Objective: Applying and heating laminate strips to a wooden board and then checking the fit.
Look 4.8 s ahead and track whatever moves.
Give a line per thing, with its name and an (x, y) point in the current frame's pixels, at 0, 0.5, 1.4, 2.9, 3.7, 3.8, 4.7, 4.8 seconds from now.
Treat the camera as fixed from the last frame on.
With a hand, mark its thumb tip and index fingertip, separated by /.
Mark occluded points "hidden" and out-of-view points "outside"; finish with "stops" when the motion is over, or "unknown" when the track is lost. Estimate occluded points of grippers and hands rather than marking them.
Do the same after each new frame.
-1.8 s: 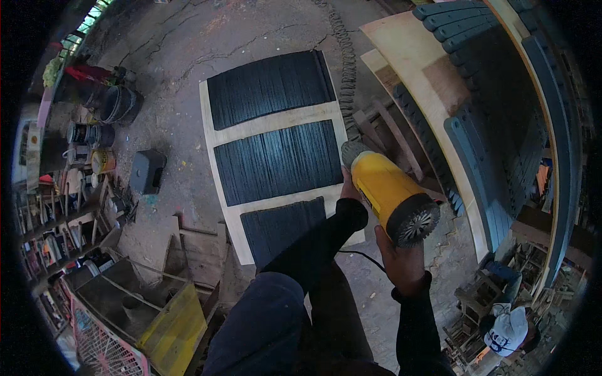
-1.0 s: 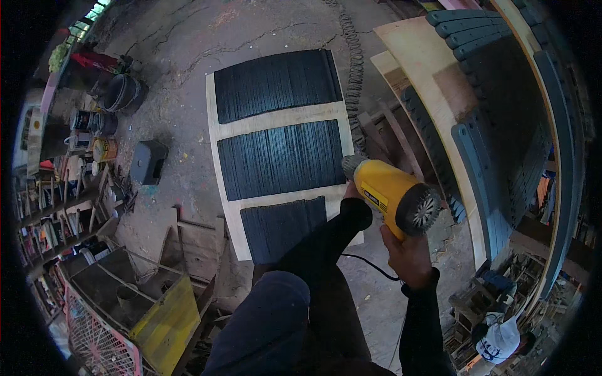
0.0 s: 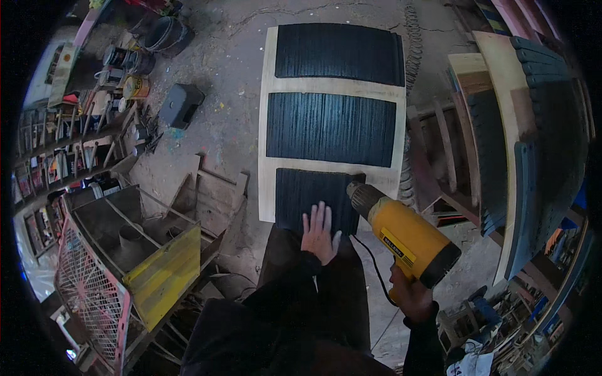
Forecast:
yellow heat gun: (406, 235) (410, 251) (327, 259) (348, 258) (370, 270) (363, 272) (362, 288) (350, 288)
left hand: (340, 233)/(330, 209) (325, 223)/(309, 203) (287, 219)/(284, 204) (281, 218)/(282, 203) (279, 217)/(281, 207) (277, 213)/(279, 203) (277, 168)/(279, 164) (277, 167)/(278, 164)
right hand: (390, 276)/(398, 257) (392, 287)/(393, 283) (308, 288)/(321, 275) (324, 281)/(338, 272) (342, 291)/(351, 287) (338, 293)/(345, 290) (336, 308)/(348, 300) (327, 309)/(340, 300)

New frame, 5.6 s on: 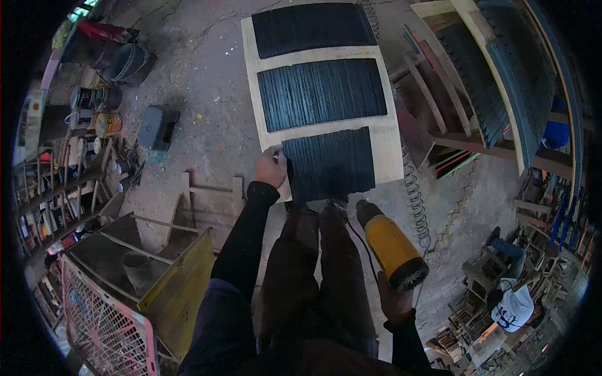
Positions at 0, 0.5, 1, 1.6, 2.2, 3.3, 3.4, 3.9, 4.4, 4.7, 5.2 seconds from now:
yellow heat gun: (391, 247) (417, 221) (442, 173) (441, 146) (417, 111) (431, 82) (428, 82) (419, 111) (453, 127) (464, 147) (449, 147)
left hand: (281, 156)/(280, 149) (321, 182)/(304, 160) (320, 181)/(302, 158) (302, 112)/(281, 93) (306, 117)/(287, 97) (293, 44)/(279, 28) (293, 44)/(279, 28) (278, 47)/(267, 32) (242, 115)/(226, 104) (243, 150)/(231, 144) (256, 140)/(253, 142)
right hand: (379, 280)/(387, 267) (399, 258)/(405, 251) (420, 219)/(425, 209) (424, 194)/(429, 187) (405, 169)/(408, 169) (417, 134)/(418, 135) (411, 141)/(413, 141) (421, 176)/(408, 163) (445, 160)/(462, 143) (455, 148)/(464, 144) (451, 145)/(455, 144)

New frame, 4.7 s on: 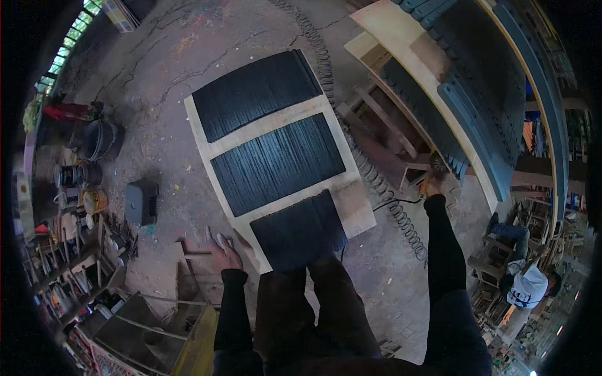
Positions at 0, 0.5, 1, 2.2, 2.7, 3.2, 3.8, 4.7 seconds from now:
yellow heat gun: (435, 171) (423, 166) (433, 173) (433, 173) (433, 173) hidden hidden hidden
light plywood board: (278, 163) (278, 163) (279, 160) (125, 198) (96, 179) (79, 70) outside hidden
short black strip bundle: (298, 231) (298, 231) (300, 232) (174, 314) (140, 282) (74, 114) hidden hidden
wide black strip bundle: (278, 164) (278, 164) (278, 163) (113, 203) (85, 181) (69, 66) hidden hidden
wide black strip bundle: (256, 94) (256, 94) (256, 92) (94, 102) (70, 104) (71, 45) hidden hidden
left hand: (219, 235)/(207, 228) (230, 217)/(228, 216) (225, 197)/(231, 203) (104, 254)/(118, 240) (105, 249)/(100, 237) (62, 176)/(74, 160) (83, 31)/(95, 23) unknown
right hand: (428, 169)/(437, 162) (426, 160)/(430, 157) (365, 183)/(356, 186) (273, 204)/(273, 204) (209, 146)/(223, 157) (190, 4)/(200, 23) outside outside

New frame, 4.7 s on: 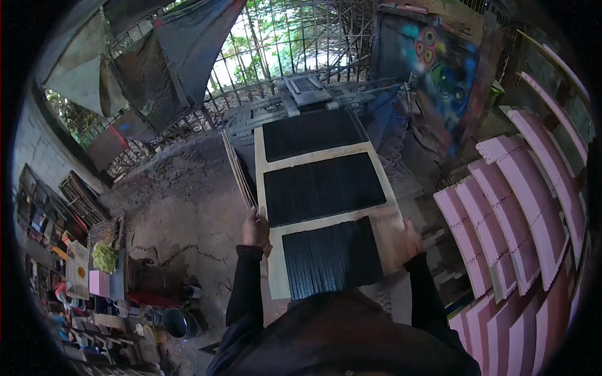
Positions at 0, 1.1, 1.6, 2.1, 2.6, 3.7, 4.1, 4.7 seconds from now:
light plywood board: (325, 191) (312, 103) (307, 100) (307, 104) (306, 93) stops
short black strip bundle: (332, 257) (322, 118) (314, 110) stops
wide black strip bundle: (325, 189) (311, 92) (305, 87) stops
wide black strip bundle: (313, 134) (300, 82) (298, 80) (298, 83) (298, 82) (298, 75) stops
left hand: (251, 206)/(261, 214) (268, 113)/(275, 118) (268, 110)/(274, 115) (269, 115)/(270, 123) (273, 90)/(267, 92) (282, 90)/(281, 90) (295, 114)/(286, 113) (299, 114)/(290, 108)
right hand: (403, 221)/(398, 221) (358, 116)/(361, 114) (352, 106)/(353, 111) (353, 105)/(354, 112) (325, 82)/(328, 82) (338, 86)/(339, 86) (336, 106)/(338, 104) (327, 106)/(326, 97)

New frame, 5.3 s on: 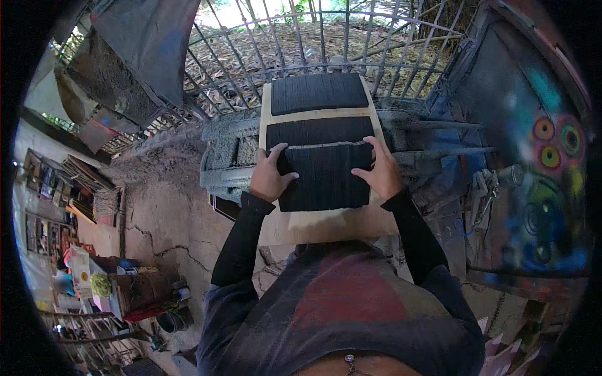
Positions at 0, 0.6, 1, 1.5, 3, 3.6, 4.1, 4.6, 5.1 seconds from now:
short black strip bundle: (324, 177) (330, 176) (333, 185) (331, 204) (323, 212) stops
wide black strip bundle: (320, 133) (320, 133) (320, 133) (320, 133) (320, 133) (321, 143) (324, 150) (323, 148) (323, 136)
left hand: (294, 177)/(284, 144) (297, 180)/(285, 158) (295, 188)/(284, 174) (296, 222)/(284, 208) (298, 250)/(285, 222) (292, 160)/(282, 142) (290, 152)/(284, 124) (290, 149)/(287, 122) (290, 133)/(287, 109)
right hand: (356, 172)/(367, 140) (367, 173)/(377, 157) (371, 185)/(379, 171) (371, 213)/(381, 198) (359, 247)/(366, 222) (368, 164)/(380, 144) (359, 146)/(365, 119) (357, 144)/(360, 119) (357, 129)/(356, 106)

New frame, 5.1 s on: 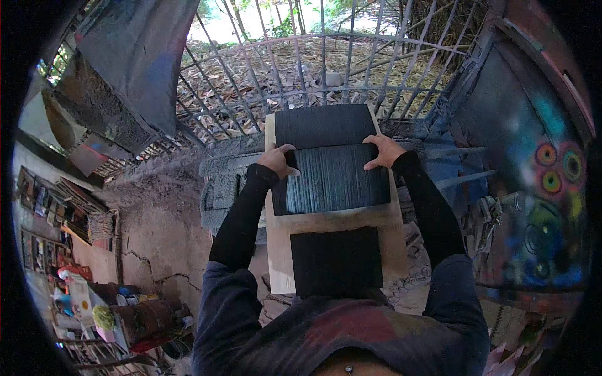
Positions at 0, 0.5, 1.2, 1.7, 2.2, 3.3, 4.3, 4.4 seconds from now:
wide black strip bundle: (332, 179) (328, 146) (329, 157) (330, 169) (333, 193) stops
left hand: (297, 176)/(292, 148) (293, 143)/(286, 118) (290, 159)/(285, 139) (287, 176)/(284, 162) (293, 217)/(277, 197) (291, 224)/(275, 205) stops
right hand: (366, 169)/(365, 143) (364, 139)/(365, 114) (369, 155)/(375, 133) (378, 164)/(379, 152) (380, 207)/(385, 194) (381, 209)/(387, 199) (294, 209)/(301, 183) (292, 205)/(296, 181)

